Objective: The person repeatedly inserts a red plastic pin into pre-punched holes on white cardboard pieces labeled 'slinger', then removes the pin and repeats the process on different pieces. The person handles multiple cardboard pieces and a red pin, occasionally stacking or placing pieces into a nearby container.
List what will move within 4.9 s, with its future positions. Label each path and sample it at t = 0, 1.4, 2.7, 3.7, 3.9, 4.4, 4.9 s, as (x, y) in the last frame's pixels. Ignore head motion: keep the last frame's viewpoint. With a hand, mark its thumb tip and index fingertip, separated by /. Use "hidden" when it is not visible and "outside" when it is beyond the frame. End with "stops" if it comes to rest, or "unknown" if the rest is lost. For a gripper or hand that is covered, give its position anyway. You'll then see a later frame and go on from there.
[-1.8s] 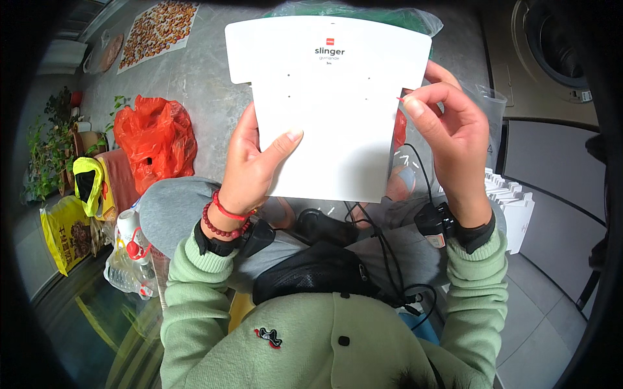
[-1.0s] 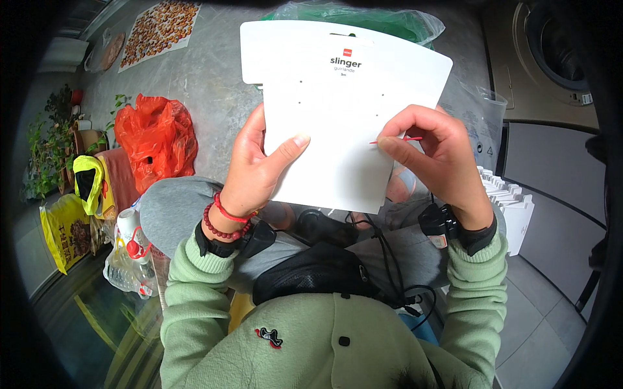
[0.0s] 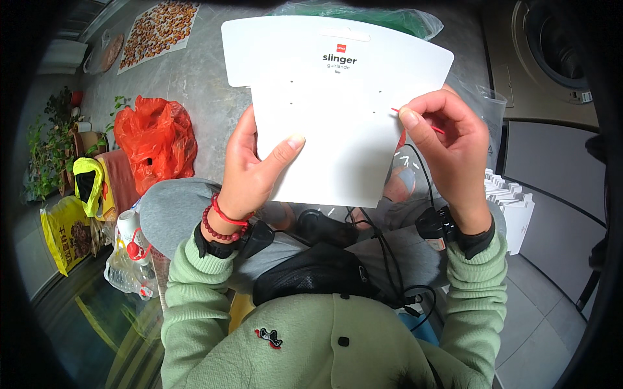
red plastic pin: (421, 121) (462, 83) (379, 100) (364, 142) (384, 140) (425, 136) (414, 128)
stack of white slinger cards: (329, 113) (205, 68) (328, 98) (342, 108) (342, 98) (335, 100) (337, 105)
white slinger card: (329, 113) (407, 78) hidden hidden hidden hidden hidden
white slinger card: hidden (205, 68) (328, 98) (344, 122) (338, 140) (337, 135) (336, 141)
left hand: (299, 142)/(286, 99) (202, 96)/(178, 79) (303, 136)/(314, 93) (312, 153)/(325, 106) (312, 154)/(322, 116) (300, 158)/(309, 129) (293, 161)/(312, 138)
right hand: (399, 119)/(404, 117) (464, 89)/(461, 87) (382, 106)/(382, 104) (374, 137)/(376, 132) (397, 126)/(396, 117) (401, 122)/(394, 111) (393, 124)/(386, 109)

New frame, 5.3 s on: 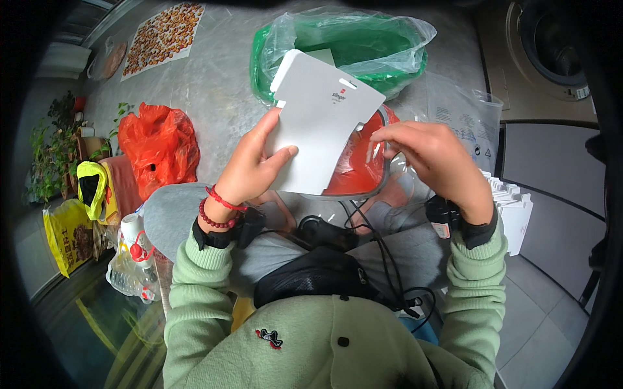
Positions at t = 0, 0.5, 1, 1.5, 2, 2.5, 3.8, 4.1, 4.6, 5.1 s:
red plastic pin: (376, 142) (364, 124) (360, 126) (353, 139) (378, 121) (399, 121) (369, 119) (381, 144) (364, 149) (380, 125)
stack of white slinger cards: (316, 124) (347, 135) (344, 135) (346, 134) (338, 130) (335, 133) (333, 128) (325, 121) (326, 121) (312, 112)
white slinger card: (319, 124) (347, 135) (344, 135) (346, 134) (338, 130) (335, 133) (333, 128) (325, 121) (326, 121) (314, 114)
left hand: (292, 152)/(287, 109) (327, 169)/(327, 123) (326, 167)/(320, 125) (328, 169)/(318, 123) (320, 161)/(305, 109) (318, 160)/(306, 112) (314, 158)/(309, 121) (309, 151)/(301, 116) (307, 151)/(299, 114) (292, 145)/(286, 111)
right hand: (392, 139)/(379, 132) (355, 123)/(359, 123) (353, 133)/(360, 133) (346, 139)/(352, 139) (374, 123)/(379, 124) (387, 116)/(394, 121) (376, 126)/(379, 128) (372, 144)/(378, 144) (372, 151)/(380, 154) (384, 123)/(389, 119)

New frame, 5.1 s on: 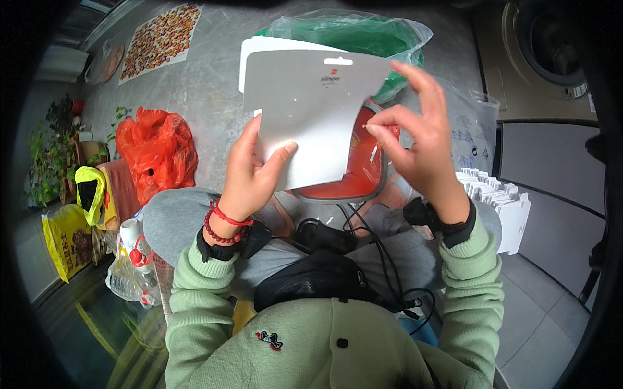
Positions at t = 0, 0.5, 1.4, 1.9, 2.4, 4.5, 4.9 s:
red plastic pin: (378, 128) (388, 144) (397, 133) (418, 119) (387, 147) hidden hidden
stack of white slinger cards: (310, 117) (321, 132) (264, 91) (288, 106) (326, 126) (342, 128) (341, 123)
white slinger card: (311, 119) (321, 132) (349, 123) (390, 120) hidden hidden hidden
left hand: (290, 149)/(284, 115) (297, 156)/(292, 120) (265, 133)/(271, 108) (263, 133)/(220, 79) (299, 152)/(260, 90) (308, 174)/(316, 117) (309, 173)/(309, 112)
right hand: (381, 127)/(386, 123) (385, 148)/(382, 143) (395, 131)/(395, 130) (416, 117)/(416, 120) (385, 154)/(384, 154) (373, 153)/(379, 144) (388, 144)/(392, 137)

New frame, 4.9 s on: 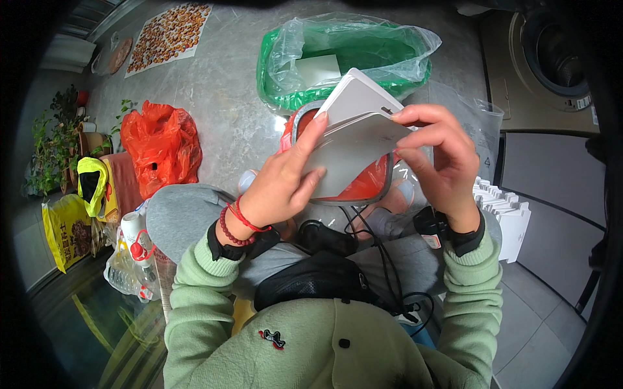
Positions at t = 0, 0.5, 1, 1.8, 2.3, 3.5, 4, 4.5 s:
red plastic pin: hidden (432, 154) hidden hidden (410, 151) (429, 95) (428, 101) (434, 98)
stack of white slinger cards: (352, 126) (358, 146) (359, 148) (351, 163) (350, 167) (323, 145) (325, 148) (323, 137)
left hand: (317, 174)/(322, 114) (326, 183)/(329, 128) (327, 188)/(332, 141) (311, 192)/(319, 159) (310, 195)/(321, 159) (290, 152)/(286, 113) (294, 151)/(290, 114) (290, 143)/(290, 119)
right hand: (397, 148)/(402, 142) (406, 123)/(393, 104) (407, 128)/(392, 102) (401, 151)/(395, 143) (396, 164)/(387, 148) (399, 142)/(407, 88) (398, 140)/(406, 94) (407, 133)/(411, 88)

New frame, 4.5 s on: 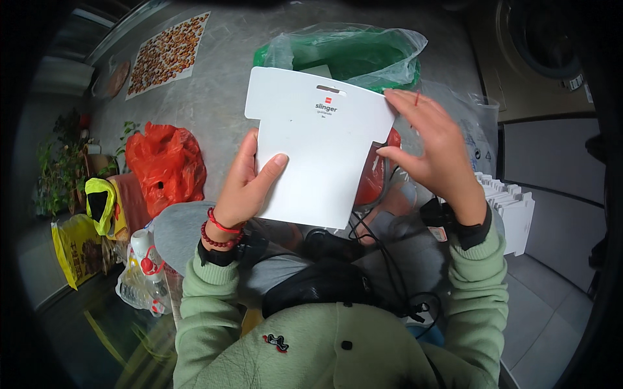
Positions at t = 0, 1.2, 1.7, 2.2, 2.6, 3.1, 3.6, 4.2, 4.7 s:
red plastic pin: (417, 99) (348, 156) (346, 158) (352, 161) (352, 162) (350, 162) (351, 168) (360, 163) (358, 165)
stack of white slinger cards: (313, 148) (342, 147) (340, 142) (341, 149) (342, 151) (345, 149) (342, 144) (346, 154) (345, 156)
left hand: (283, 156)/(283, 133) (322, 171)/(316, 147) (322, 169)/(316, 147) (319, 167)/(313, 137) (320, 168)/(314, 138) (322, 172)/(315, 142) (324, 173)/(318, 150) (318, 170)/(309, 133) (318, 170)/(310, 132)
right hand: (394, 136)/(392, 92) (341, 158)/(351, 160) (339, 157)/(344, 157) (345, 156)/(354, 162) (345, 157)/(351, 161) (341, 160)/(350, 161) (339, 160)/(347, 162) (348, 155)/(357, 161) (348, 158)/(357, 161)

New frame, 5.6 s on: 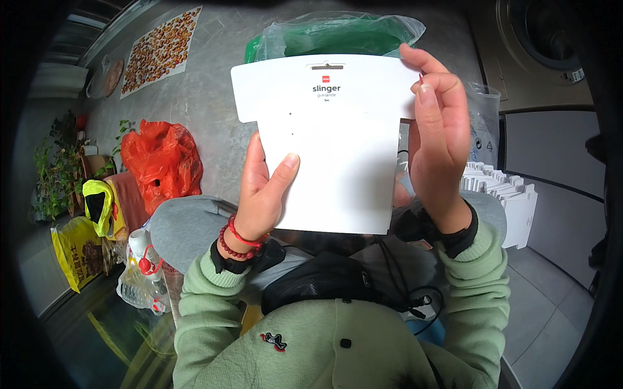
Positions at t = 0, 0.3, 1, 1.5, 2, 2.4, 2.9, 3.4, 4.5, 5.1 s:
red plastic pin: (422, 81) (433, 92) (422, 83) (431, 91) (439, 82) (341, 133) (338, 146) hidden (377, 133) (385, 129)
stack of white slinger cards: (329, 144) (330, 146) (322, 150) (326, 153) (319, 147) (325, 146) (325, 135) (315, 101) (319, 139) (315, 139)
left hand: (294, 159)/(287, 122) (298, 160)/(289, 124) (282, 156)/(280, 121) (282, 160)/(282, 124) (280, 156)/(282, 126) (294, 160)/(294, 131) (304, 168)/(296, 141) (300, 172)/(304, 153) (283, 147)/(286, 124) (281, 152)/(281, 129)
right hand: (420, 92)/(411, 86) (427, 97)/(417, 91) (407, 128)/(412, 51) (407, 130)/(410, 61) (422, 112)/(422, 57) (347, 141)/(337, 131) (334, 143)/(343, 145) (344, 154)/(345, 144) (372, 132)/(371, 130) (377, 123)/(380, 125)

